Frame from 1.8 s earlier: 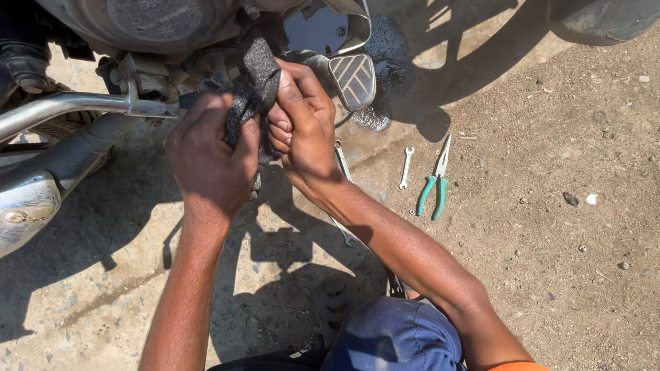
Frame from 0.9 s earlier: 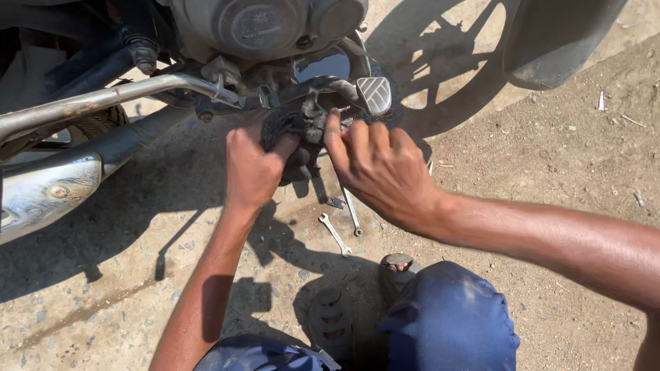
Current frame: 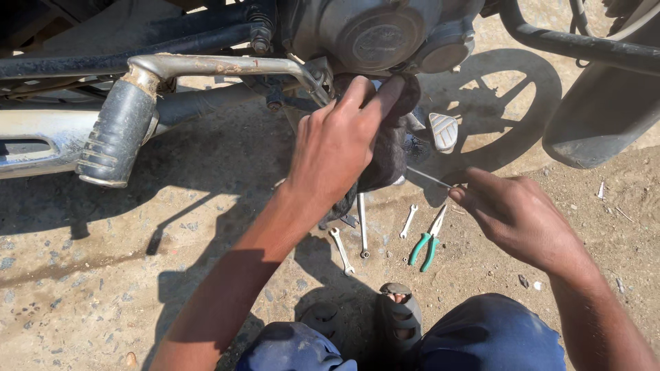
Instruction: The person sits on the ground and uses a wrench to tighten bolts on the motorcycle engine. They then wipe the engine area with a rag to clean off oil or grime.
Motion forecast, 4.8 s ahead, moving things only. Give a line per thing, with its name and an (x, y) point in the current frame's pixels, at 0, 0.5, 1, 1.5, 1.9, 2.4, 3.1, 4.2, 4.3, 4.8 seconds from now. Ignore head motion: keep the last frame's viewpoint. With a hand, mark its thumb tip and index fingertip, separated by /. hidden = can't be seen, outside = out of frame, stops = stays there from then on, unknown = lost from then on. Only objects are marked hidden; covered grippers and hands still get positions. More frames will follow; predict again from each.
dark grey rag: (386, 144) (368, 151) (375, 146) (414, 144) (397, 172) (407, 133) (402, 140) (399, 110) (399, 110) (399, 99)
thin red-handled screwdriver: (441, 183) (418, 96) (433, 105) (469, 172) hidden hidden hidden hidden hidden hidden
left hand: (365, 132)/(386, 97) (384, 106)/(370, 98) (393, 91)/(384, 89) (424, 112)/(429, 93) (435, 146)/(434, 118) (411, 127)/(399, 116) (408, 130)/(403, 120) (383, 130)/(386, 104) (382, 130)/(384, 106) (386, 123)/(385, 116)
right hand: (447, 200)/(450, 190) (414, 126)/(416, 101) (435, 144)/(426, 132) (457, 188)/(445, 164) (438, 164)/(435, 132) (431, 141)/(426, 107) (418, 97)/(418, 87) (412, 114)/(401, 101) (413, 111)/(403, 105) (402, 115)/(408, 95)

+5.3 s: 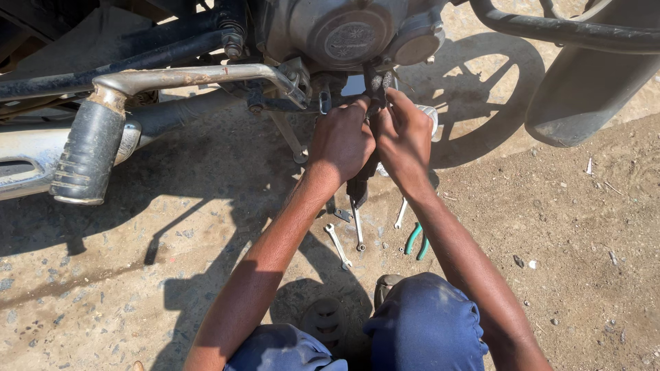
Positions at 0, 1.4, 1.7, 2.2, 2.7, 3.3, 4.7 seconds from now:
dark grey rag: (369, 134) (276, 249) (355, 244) (348, 216) (341, 226) (379, 227) (329, 175)
thin red-handled screwdriver: hidden (348, 253) (331, 247) (290, 234) stops
left hand: (362, 127)/(365, 113) (289, 215)/(282, 199) (357, 260)/(360, 231) (336, 243)/(343, 206) (341, 243)/(339, 189) (357, 251)/(348, 200) (366, 186)/(368, 152)
right hand: (381, 109)/(380, 89) (354, 258)/(348, 250) (372, 219)/(333, 215) (401, 204)/(368, 202) (384, 221)/(351, 185) (379, 181)/(361, 204) (374, 235)/(373, 130)

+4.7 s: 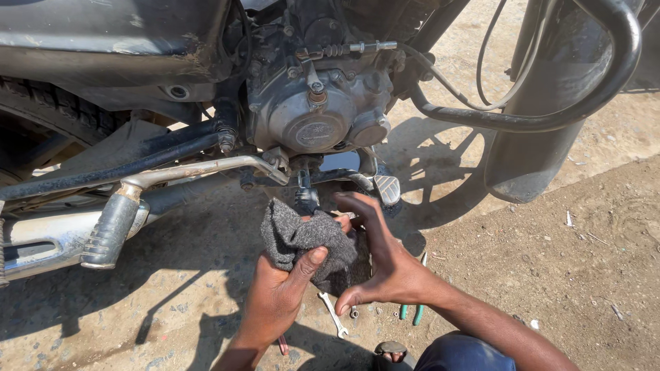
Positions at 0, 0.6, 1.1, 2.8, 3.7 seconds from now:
dark grey rag: (307, 243) outside (535, 4) stops
left hand: (332, 252)/(334, 222) (532, 8)/outside (447, 163)/(402, 57) outside unknown
right hand: (341, 296)/(339, 204) outside (444, 150)/(440, 123) unknown

